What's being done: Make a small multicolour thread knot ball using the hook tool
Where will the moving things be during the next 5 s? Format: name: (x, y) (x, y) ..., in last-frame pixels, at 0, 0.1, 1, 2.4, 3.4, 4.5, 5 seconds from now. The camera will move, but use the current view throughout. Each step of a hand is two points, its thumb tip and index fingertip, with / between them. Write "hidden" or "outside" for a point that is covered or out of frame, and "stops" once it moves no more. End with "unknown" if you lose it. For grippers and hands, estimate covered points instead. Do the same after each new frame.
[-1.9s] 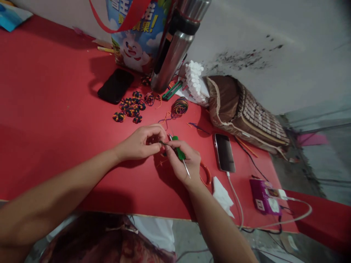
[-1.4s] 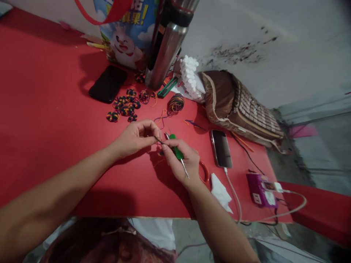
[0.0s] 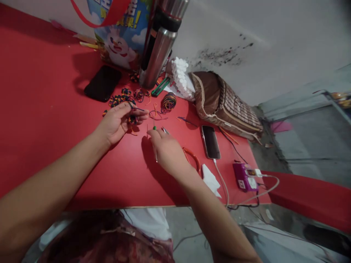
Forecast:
multicolour thread knot piece: (132, 117) (133, 118) (149, 135) (153, 135) (153, 132) stops
left hand: (134, 106)/(134, 109) (136, 108)/(134, 111) (149, 124)/(143, 125) (144, 123)/(146, 114) (152, 128)/(148, 130) (153, 128)/(148, 129) (154, 130)/(148, 129)
right hand: (153, 140)/(146, 136) (159, 142)/(149, 137) (146, 129)/(147, 130) (152, 130)/(151, 135) (152, 124)/(154, 127) (156, 122)/(158, 126) (155, 122)/(157, 126)

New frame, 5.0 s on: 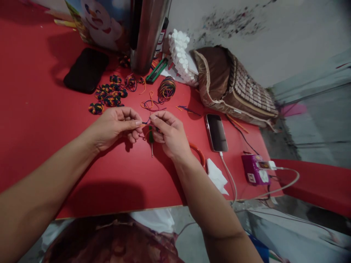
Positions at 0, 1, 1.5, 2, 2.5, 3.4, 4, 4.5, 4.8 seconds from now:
multicolour thread knot piece: (147, 126) (152, 126) (145, 128) (145, 127) (139, 121) (142, 125) (143, 119) (143, 121) (143, 123)
left hand: (148, 124)/(140, 123) (145, 127)/(144, 128) (150, 123)/(144, 125) (147, 120)/(147, 123) (140, 117)/(136, 118) (143, 122)/(135, 119) (141, 117)/(145, 119) (146, 119)/(143, 119) (144, 121)/(141, 121)
right hand: (148, 114)/(152, 118) (148, 114)/(152, 118) (147, 116)/(148, 122) (144, 118)/(146, 121) (137, 127)/(138, 123) (139, 124)/(140, 125) (145, 124)/(141, 122) (144, 125)/(142, 124) (145, 124)/(143, 125)

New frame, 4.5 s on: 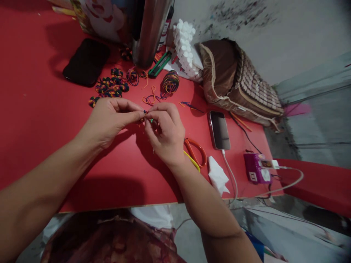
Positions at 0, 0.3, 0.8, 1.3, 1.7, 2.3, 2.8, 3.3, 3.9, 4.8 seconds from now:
left hand: (148, 114)/(145, 114) (146, 116)/(143, 116) (143, 114)/(139, 112) (140, 110)/(131, 106) (143, 115)/(137, 112) (143, 114)/(138, 105) (150, 116)/(146, 107) (152, 121)/(151, 109) (148, 115)/(146, 104) (148, 121)/(148, 108)
right hand: (146, 120)/(144, 119) (147, 119)/(145, 120) (146, 117)/(146, 115) (145, 116)/(146, 106) (146, 119)/(143, 114) (146, 121)/(141, 119) (146, 121)/(142, 120) (147, 116)/(146, 118) (149, 112)/(151, 111) (144, 120)/(150, 119)

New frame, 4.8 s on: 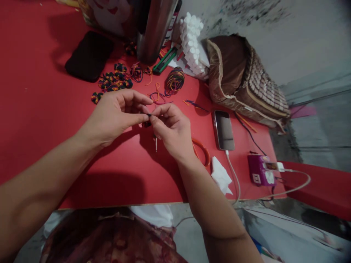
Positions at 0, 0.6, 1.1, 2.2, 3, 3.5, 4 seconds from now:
multicolour thread knot piece: (148, 120) (149, 120) (150, 120) (149, 118) (148, 121) (148, 124) (148, 127)
left hand: (152, 119)/(152, 105) (153, 116)/(152, 103) (154, 115)/(154, 103) (154, 115)/(156, 104) (156, 116)/(155, 100) (155, 122)/(159, 109) (158, 122)/(159, 104)

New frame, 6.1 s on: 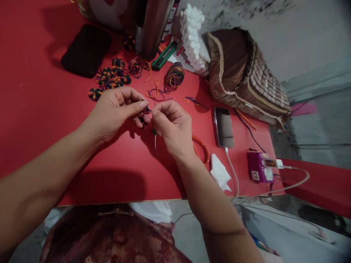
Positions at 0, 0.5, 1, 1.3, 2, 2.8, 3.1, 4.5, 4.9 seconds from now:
multicolour thread knot piece: (145, 115) (144, 114) (144, 108) (143, 107) (143, 108) (148, 115) (145, 117) (147, 108) (144, 109)
left hand: (153, 105)/(146, 107) (155, 102)/(145, 104) (149, 113)/(150, 99) (149, 113)/(149, 99) (149, 115)/(150, 102) (150, 114)/(156, 101) (150, 112)/(149, 109) (153, 112)/(145, 110) (148, 116)/(143, 113)
right hand: (149, 106)/(154, 114) (153, 105)/(157, 113) (155, 101)/(154, 106) (146, 108)/(150, 110) (148, 109)/(148, 114) (153, 101)/(155, 112) (152, 102)/(154, 110) (151, 103)/(153, 106) (148, 107)/(150, 112)

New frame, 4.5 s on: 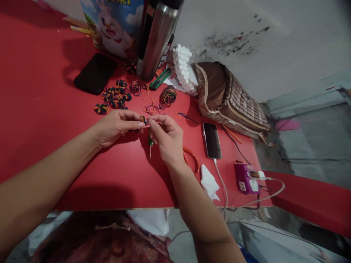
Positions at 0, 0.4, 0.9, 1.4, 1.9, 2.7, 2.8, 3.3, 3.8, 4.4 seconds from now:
multicolour thread knot piece: (145, 122) (143, 123) (142, 124) (143, 122) (144, 124) (144, 125) (144, 125) (143, 127) (139, 132) (143, 129)
left hand: (150, 126)/(143, 124) (145, 129)/(141, 126) (144, 128)/(140, 125) (144, 128)/(142, 125) (145, 129)/(142, 128) (147, 131)/(143, 128) (147, 130)/(144, 129) (146, 126)/(144, 128) (149, 133)/(140, 131) (148, 122)/(143, 121)
right hand: (148, 118)/(150, 120) (146, 122)/(147, 126) (148, 119)/(149, 124) (143, 121)/(147, 126) (144, 126)/(146, 129) (146, 124)/(148, 125) (146, 124)/(148, 125) (146, 124)/(152, 128) (145, 124)/(149, 128) (140, 125)/(144, 123)

